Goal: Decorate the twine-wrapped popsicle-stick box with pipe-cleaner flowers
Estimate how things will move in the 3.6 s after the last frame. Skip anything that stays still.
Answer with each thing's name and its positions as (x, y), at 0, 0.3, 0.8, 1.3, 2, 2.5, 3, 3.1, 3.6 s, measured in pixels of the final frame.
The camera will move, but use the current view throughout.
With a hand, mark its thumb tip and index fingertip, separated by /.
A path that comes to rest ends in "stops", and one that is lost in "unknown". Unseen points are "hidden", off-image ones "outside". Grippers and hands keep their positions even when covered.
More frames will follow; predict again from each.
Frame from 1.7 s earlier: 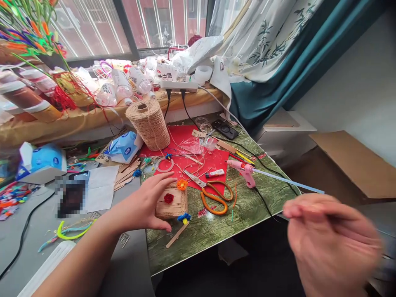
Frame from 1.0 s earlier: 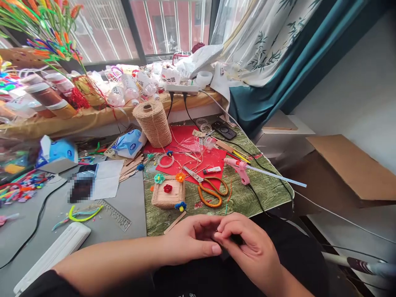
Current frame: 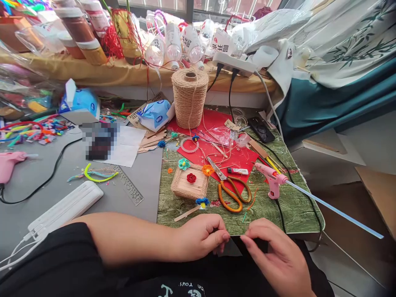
left hand: (232, 236)/(223, 245) (236, 250)/(221, 249) (235, 270)/(220, 266) (172, 152)/(168, 148) (190, 164)/(191, 163) (187, 164)/(191, 162) (188, 166)/(192, 164) (189, 166)/(191, 165) (188, 166)/(188, 166)
right hand: (245, 239)/(247, 242) (270, 252)/(261, 262) (235, 272)/(222, 260) (253, 232)/(249, 236) (237, 210)/(236, 204) stops

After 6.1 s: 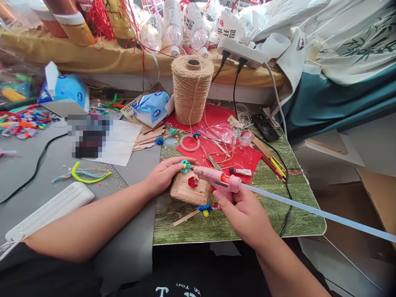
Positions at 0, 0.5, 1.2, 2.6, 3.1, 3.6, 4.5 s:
pink hot glue gun with long glue stick: (220, 181) (216, 179) (216, 179) (245, 190) (354, 187) (291, 186) (287, 188)
left hand: (186, 165)/(195, 161) (186, 165)/(196, 161) (187, 165)/(196, 161) (191, 166)/(196, 163) (190, 166)/(196, 163) (190, 166)/(191, 169) (190, 167)/(190, 170)
right hand: (213, 192)/(205, 172) (208, 188)/(201, 169) (207, 191)/(201, 168) (234, 199)/(226, 191) (328, 186)/(333, 180) (283, 191)/(284, 187) (207, 172)/(199, 163)

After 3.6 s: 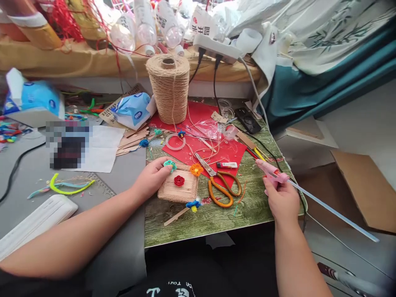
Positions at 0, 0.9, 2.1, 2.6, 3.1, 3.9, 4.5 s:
left hand: (175, 165)/(177, 168) (175, 167)/(176, 169) (175, 167)/(175, 169) (176, 167)/(181, 163) (156, 160)/(159, 163) (175, 248)/(180, 248) (175, 203)/(174, 199)
right hand: (266, 180)/(268, 176) (190, 169)/(182, 161) unknown

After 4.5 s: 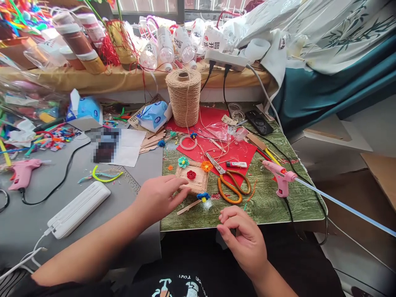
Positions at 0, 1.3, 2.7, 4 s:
left hand: (186, 191)/(185, 188) (204, 237)/(208, 231) (228, 250)/(234, 225) (152, 153)/(149, 166)
right hand: (221, 226)/(224, 235) (213, 236)/(207, 242) (262, 226)/(261, 247) (244, 208)/(240, 202)

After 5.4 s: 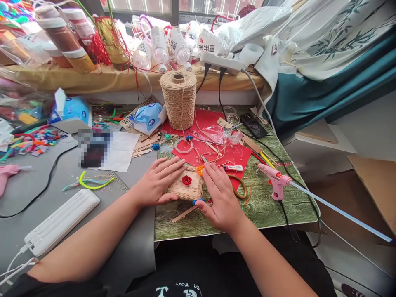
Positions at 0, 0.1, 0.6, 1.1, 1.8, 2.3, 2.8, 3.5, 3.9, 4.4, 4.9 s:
twine-wrapped box with pipe-cleaner flowers: (186, 185) (186, 185) (186, 185) (190, 182) (187, 187) (198, 185) (191, 183) (192, 181) (195, 181) (180, 193) (178, 187)
left hand: (179, 199)/(186, 169) (179, 199)/(186, 169) (173, 206)/(167, 156) (179, 201)/(167, 154) (166, 208)/(167, 155) (176, 211)/(169, 170) (171, 198)/(167, 187) (170, 192)/(172, 179) (172, 190)/(174, 181) (160, 211)/(178, 161) (148, 184)/(176, 162)
right hand: (196, 203)/(203, 170) (194, 200)/(199, 168) (212, 202)/(210, 178) (196, 210)/(204, 186) (188, 206)/(203, 175) (210, 197)/(206, 174) (203, 189)/(200, 174) (201, 189)/(202, 173) (200, 193)/(207, 173) (185, 219)/(206, 179) (172, 216)/(202, 172)

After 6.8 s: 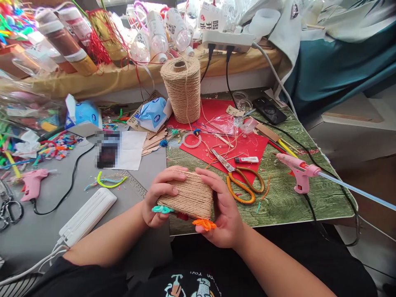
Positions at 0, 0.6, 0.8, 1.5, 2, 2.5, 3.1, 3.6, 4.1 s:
twine-wrapped box with pipe-cleaner flowers: (189, 196) (192, 198) (192, 198) (191, 198) (191, 196) (191, 196) (187, 173) (185, 159) (185, 159)
right hand: (194, 234)/(202, 178) (200, 235)/(202, 181) (199, 231)/(201, 181) (198, 230)/(201, 183) (197, 221)/(200, 184) (201, 198)/(202, 171) (224, 164)/(211, 163) (212, 190)/(208, 185) (202, 170)/(202, 159)

